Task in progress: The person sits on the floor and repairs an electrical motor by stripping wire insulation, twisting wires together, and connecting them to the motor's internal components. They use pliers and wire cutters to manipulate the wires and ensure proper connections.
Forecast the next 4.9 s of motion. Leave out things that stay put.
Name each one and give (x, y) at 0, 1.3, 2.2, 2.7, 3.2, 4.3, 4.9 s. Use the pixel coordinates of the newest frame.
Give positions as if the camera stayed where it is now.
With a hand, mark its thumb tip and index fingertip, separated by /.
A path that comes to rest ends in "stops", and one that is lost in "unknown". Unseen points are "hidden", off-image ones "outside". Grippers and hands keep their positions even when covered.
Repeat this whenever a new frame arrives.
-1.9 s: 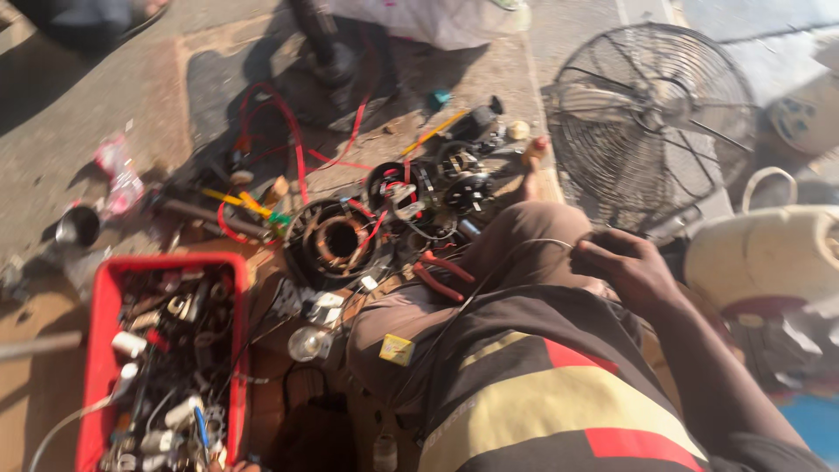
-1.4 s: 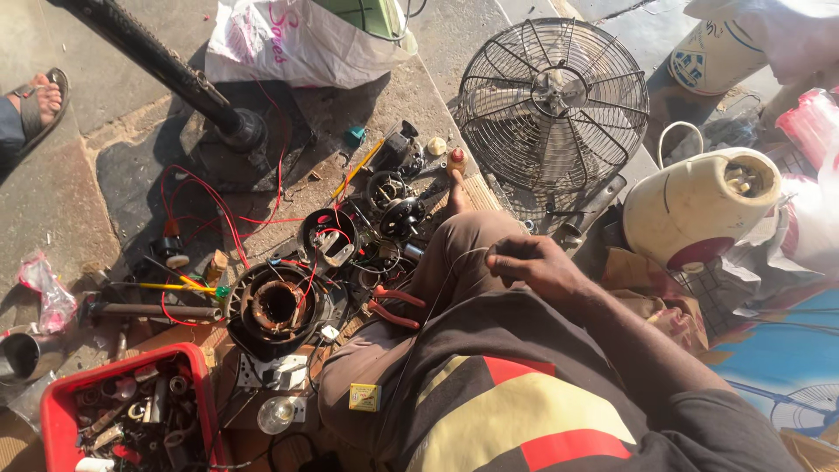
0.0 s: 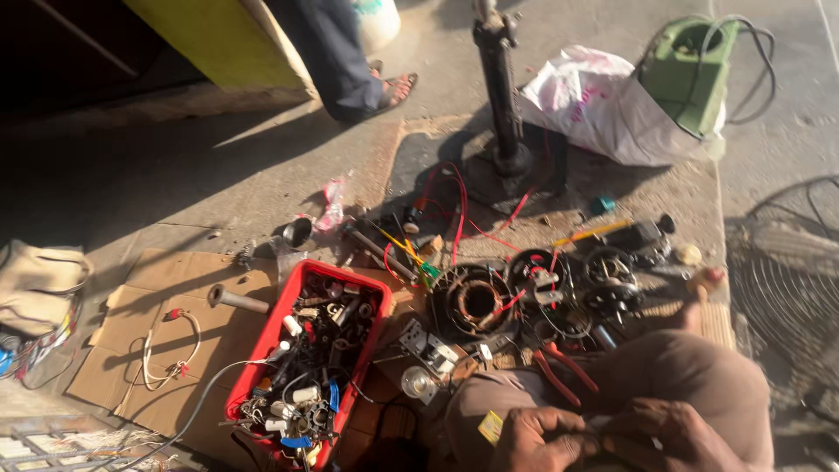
thin white wire: hidden hidden (576, 440) (575, 420) (575, 437) stops
left hand: (580, 443)/(585, 440) (569, 434)/(566, 429) (477, 361)/(478, 331) (485, 350)/(484, 337) (482, 347)/(482, 324) (479, 349)/(490, 325) (480, 348)/(489, 320)
right hand: (609, 442)/(595, 425) (583, 445)/(575, 432) (528, 388)/(521, 378) (520, 332)/(519, 328) (520, 371)/(521, 364) (509, 353)/(512, 350) (511, 354)/(514, 351)

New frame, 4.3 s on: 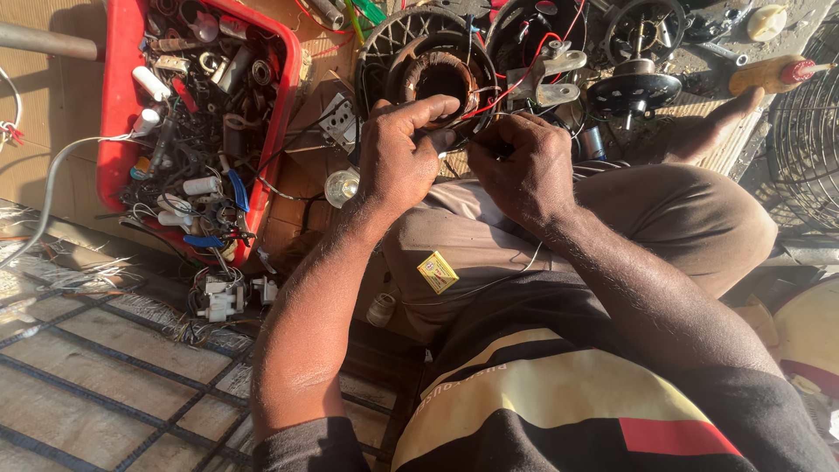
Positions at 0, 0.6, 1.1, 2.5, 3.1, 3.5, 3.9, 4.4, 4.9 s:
black motor housing with copper coil: (439, 83) (441, 83) (439, 82) (440, 78) (439, 79) (438, 85) (443, 63) (447, 65) (466, 99)
thin white wire: (535, 256) (536, 255) (537, 252) (537, 251) (537, 251) hidden hidden hidden (545, 239)
left hand: (434, 136)/(456, 104) (436, 136)/(456, 97) (438, 136)/(458, 97) (446, 135)/(464, 96) (451, 137)/(466, 95) (467, 134)/(478, 96) (451, 102)/(469, 71) (415, 27)/(372, 24) (439, 105)/(412, 98)
right hand: (475, 149)/(480, 145) (478, 150)/(483, 146) (484, 150)/(482, 143) (490, 150)/(494, 144) (488, 150)/(495, 145) (488, 137)/(498, 150) (476, 114)/(473, 100) (468, 102)/(471, 88) (500, 152)/(502, 139)

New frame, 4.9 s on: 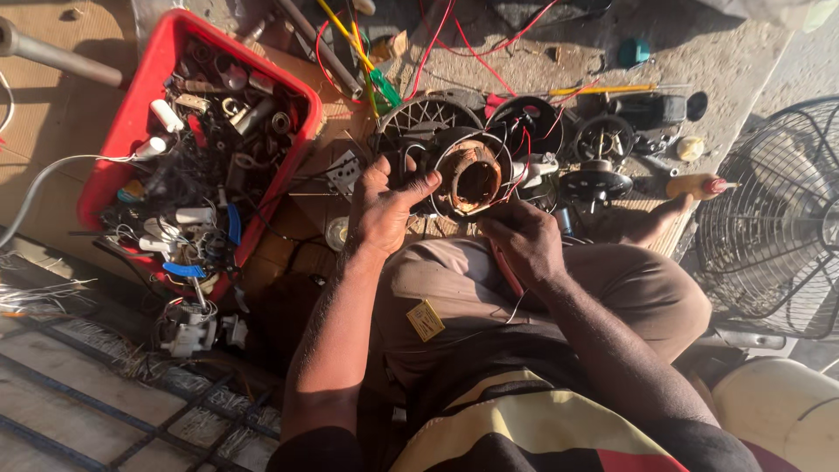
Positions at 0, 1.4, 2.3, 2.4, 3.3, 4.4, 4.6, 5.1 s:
black motor housing with copper coil: (469, 177) (472, 210) (495, 195) (500, 194) (504, 188) (505, 186) (506, 186) (479, 176)
left hand: (438, 178)/(415, 169) (438, 260)/(415, 238) (462, 243)/(439, 221) (465, 241)/(446, 221) (475, 234)/(454, 217) (474, 232)/(455, 218) (474, 234)/(455, 219) (440, 195)/(425, 176)
right hand: (484, 224)/(486, 213) (492, 252)/(489, 243) (555, 242)/(556, 234) (545, 239)/(549, 227) (533, 225)/(536, 212) (525, 223)/(527, 213) (529, 224)/(521, 212) (542, 183)/(531, 166)

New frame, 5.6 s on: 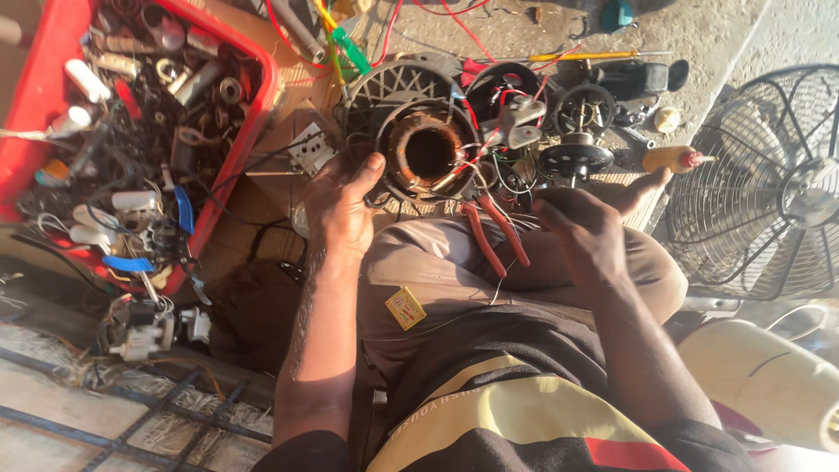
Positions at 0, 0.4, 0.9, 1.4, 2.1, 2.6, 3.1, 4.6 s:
left hand: (378, 160)/(371, 144) (374, 161)/(363, 143) (388, 161)/(374, 144) (394, 162)/(378, 143) (393, 162)/(379, 144) (388, 157)/(377, 141) (369, 165)/(337, 139) (428, 161)/(431, 145)
right hand: (541, 210)/(540, 197) (467, 190)/(470, 173) (468, 180)/(470, 171) (477, 179)/(477, 162) (476, 182)/(479, 173) (507, 176)/(512, 166) (478, 184)/(489, 166) (468, 201)/(469, 186)

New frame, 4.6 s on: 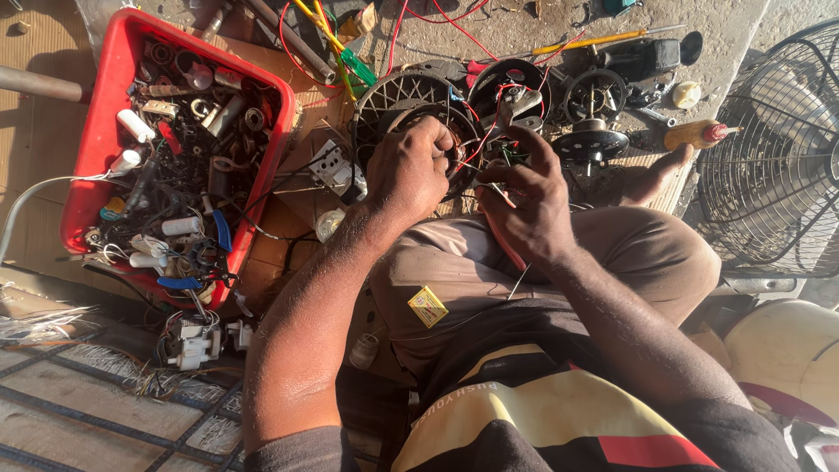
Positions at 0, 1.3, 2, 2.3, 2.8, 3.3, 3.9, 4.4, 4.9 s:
thin white wire: (519, 279) (511, 292) (514, 289) (515, 289) (519, 282) (519, 278) (514, 230) (541, 221) (444, 249)
left hand: (440, 161)/(442, 146) (450, 158)/(450, 143) (452, 155)/(453, 140) (456, 158)/(454, 145) (451, 155)/(454, 146) (443, 182)/(461, 164) (458, 189)/(455, 174) (458, 194)/(455, 182) (477, 205)/(474, 190)
right hand: (482, 195)/(482, 181) (473, 171)/(477, 155) (475, 171)/(480, 164) (487, 171)/(490, 160) (498, 202)/(496, 193) (479, 191)/(483, 172) (518, 205)/(510, 202) (581, 254)/(573, 243) (491, 329)/(472, 310)

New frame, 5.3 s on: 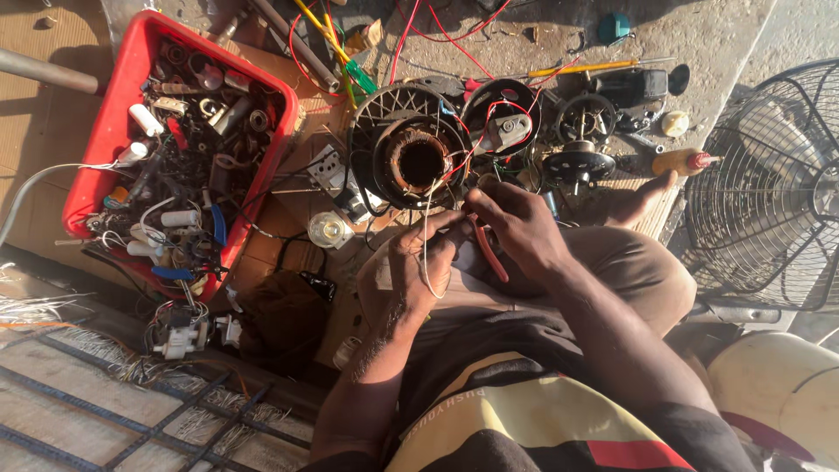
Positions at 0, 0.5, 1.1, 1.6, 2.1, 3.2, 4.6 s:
thin white wire: (426, 256) (423, 248) (428, 238) (428, 236) (442, 246) (438, 254) (437, 256)
left hand: (461, 235)/(463, 219) (457, 233)/(453, 218) (463, 212)/(468, 204) (462, 212)/(463, 208) (467, 222)/(469, 214) (403, 219)/(413, 211) (417, 211)/(416, 201)
right hand: (473, 199)/(471, 209) (476, 191)/(469, 191) (470, 210)/(467, 206) (494, 222)/(484, 192) (493, 209)/(490, 208) (471, 236)/(470, 232) (483, 198)/(487, 176)

